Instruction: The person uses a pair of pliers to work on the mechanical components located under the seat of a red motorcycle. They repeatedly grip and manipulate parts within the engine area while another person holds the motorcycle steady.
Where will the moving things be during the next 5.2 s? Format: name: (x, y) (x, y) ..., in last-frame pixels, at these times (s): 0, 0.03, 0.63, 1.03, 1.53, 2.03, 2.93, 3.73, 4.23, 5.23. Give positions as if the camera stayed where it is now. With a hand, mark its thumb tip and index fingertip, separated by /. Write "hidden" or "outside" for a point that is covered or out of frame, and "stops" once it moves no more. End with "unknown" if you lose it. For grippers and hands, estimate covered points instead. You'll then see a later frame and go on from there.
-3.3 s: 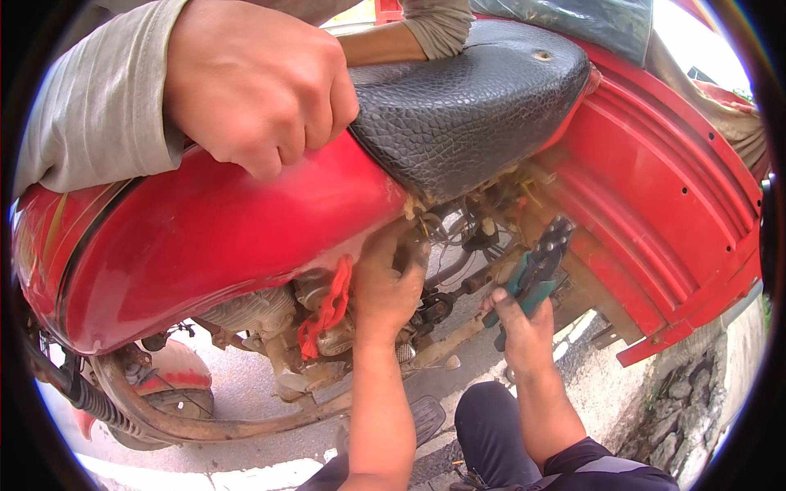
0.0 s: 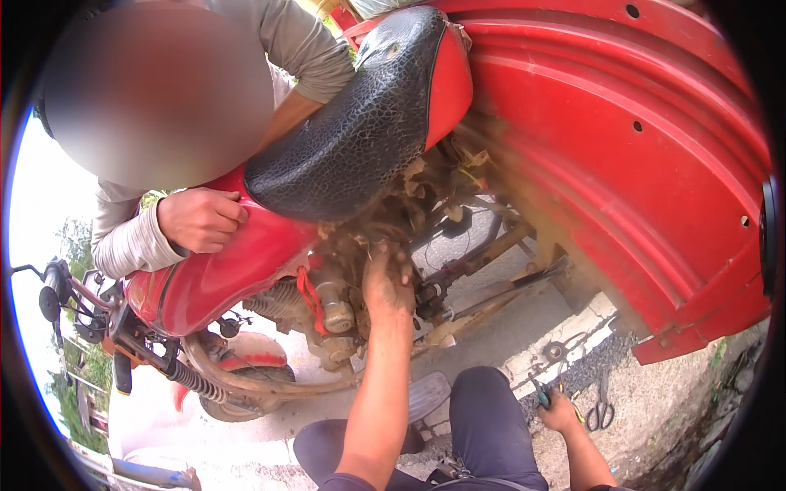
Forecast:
green-handled wire stripper pliers: (542, 393) (542, 394) (544, 371) (469, 210) (463, 193) (471, 194) (471, 200) (465, 206) stops
left hand: (381, 248)/(383, 245) (380, 250)/(382, 246) (416, 233)/(413, 221) (424, 227)/(428, 224) (426, 224)/(435, 221) (431, 216)/(429, 203) (439, 210)/(439, 204) stops
right hand: (538, 408)/(547, 395) (539, 407)/(548, 393) (530, 384)/(538, 368) (443, 236)/(456, 219) (438, 218)/(445, 209) (445, 215)/(452, 205) (443, 210)/(453, 196) (457, 230)/(456, 216) (461, 233)/(455, 214) (462, 230)/(449, 203)

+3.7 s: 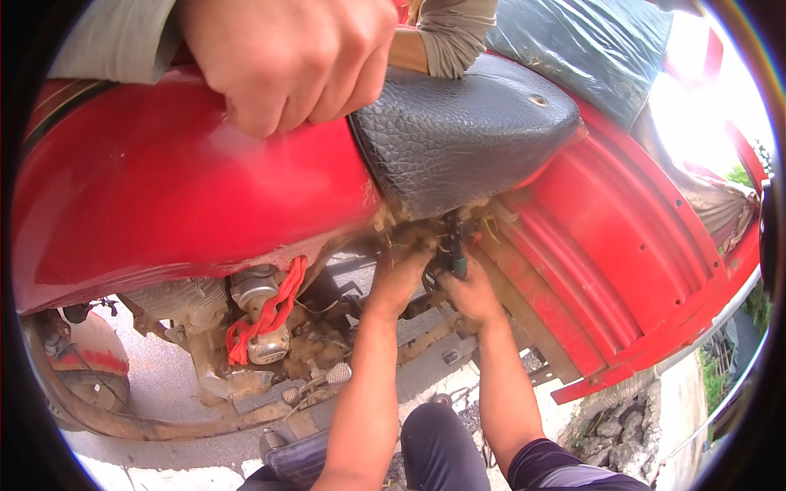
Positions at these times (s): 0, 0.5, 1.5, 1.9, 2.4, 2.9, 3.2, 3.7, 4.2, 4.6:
green-handled wire stripper pliers: (453, 249) (467, 250) (455, 252) (450, 252) (458, 248) (465, 253) stops
left hand: (432, 242)/(436, 236) (436, 244)/(437, 242) (439, 244)/(439, 239) (435, 247)/(437, 241) (451, 242)/(448, 245) (451, 240)/(449, 237) stops
right hand: (437, 270)/(435, 255) (446, 274)/(439, 253) (439, 271)/(433, 240) (440, 269)/(437, 237) (445, 266)/(446, 243) (446, 272)/(442, 265) (449, 275)/(443, 265) (449, 277)/(438, 261) stops

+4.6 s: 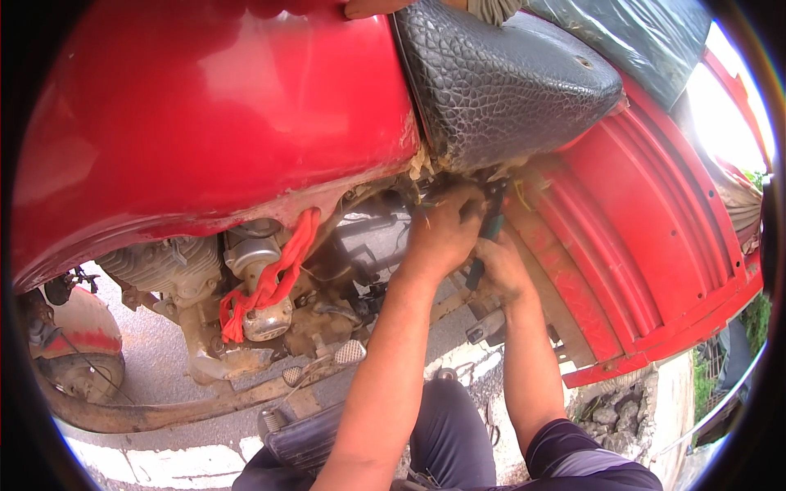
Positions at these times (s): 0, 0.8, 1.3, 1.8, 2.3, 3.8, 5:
green-handled wire stripper pliers: (491, 222) (485, 221) (478, 223) (486, 221) (482, 217) (520, 210) (521, 228)
left hand: (479, 205)/(477, 197) (473, 205)/(471, 197) (475, 217)/(468, 211) (481, 213)/(473, 207) (476, 211)/(471, 198) (495, 209)/(458, 219) (463, 214)/(464, 187)
right hand: (467, 243)/(458, 227) (468, 238)/(465, 215) (463, 242)/(458, 217) (469, 237)/(465, 213) (475, 234)/(471, 207) (499, 212)/(496, 216) (526, 216)/(500, 213)

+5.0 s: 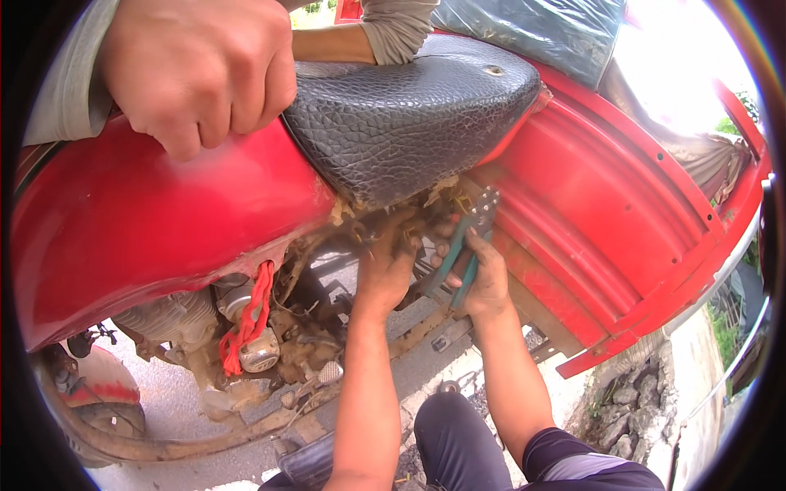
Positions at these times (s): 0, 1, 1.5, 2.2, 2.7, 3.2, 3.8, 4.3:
green-handled wire stripper pliers: (469, 239) (446, 239) (457, 246) (458, 251) (459, 273) (471, 235) (474, 227) (487, 210)
left hand: (413, 237)/(410, 213) (419, 225)/(421, 218) (408, 248)/(416, 230) (444, 237)/(447, 231) (403, 249)/(390, 241) (414, 236)/(410, 215) (414, 235)/(413, 214) (420, 227)/(416, 215)
right hand: (471, 228)/(447, 230) (445, 282)/(427, 263) (463, 296)/(421, 271) (480, 293)/(430, 289) (471, 288)/(434, 270) (437, 256)/(436, 251) (429, 233)/(437, 227) (438, 219)/(446, 210)

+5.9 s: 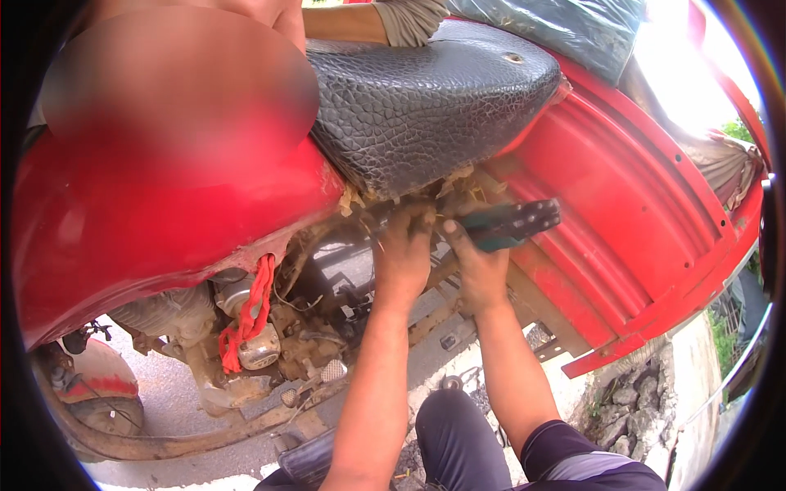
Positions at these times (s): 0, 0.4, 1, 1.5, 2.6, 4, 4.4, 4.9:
green-handled wire stripper pliers: (506, 226) (491, 214) (456, 230) stops
right hand: (453, 225)/(469, 212) (450, 240)/(453, 226) (437, 265)/(429, 254) (432, 263)/(427, 253) (429, 255)/(426, 241) (427, 264)/(421, 257) (434, 255)/(430, 247) (439, 259)/(437, 244)

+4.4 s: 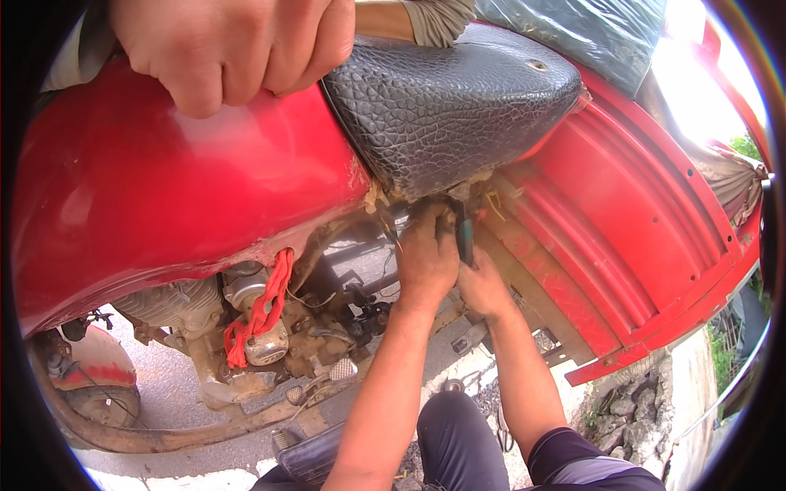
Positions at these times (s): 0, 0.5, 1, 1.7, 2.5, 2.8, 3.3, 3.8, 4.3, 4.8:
green-handled wire stripper pliers: (464, 233) (462, 235) (462, 236) (465, 237) (467, 238) (465, 237) (464, 236) (490, 231) (487, 261) (474, 273)
left hand: (446, 217)/(445, 209) (445, 223)/(441, 219) (441, 219)/(442, 215) (445, 225)/(443, 218) (444, 226)/(446, 216) (442, 227)/(442, 215) (448, 220)/(446, 213) (451, 231)/(432, 230) (441, 255)/(424, 219) (468, 274)/(483, 262)
right hand: (446, 257)/(441, 249) (450, 261)/(448, 246) (451, 265)/(444, 249) (450, 264)/(442, 259) (450, 272)/(440, 264) (448, 271)/(438, 263) (445, 262)/(439, 247) (478, 251)/(474, 242) (485, 278)/(501, 262) (497, 296)/(513, 263)

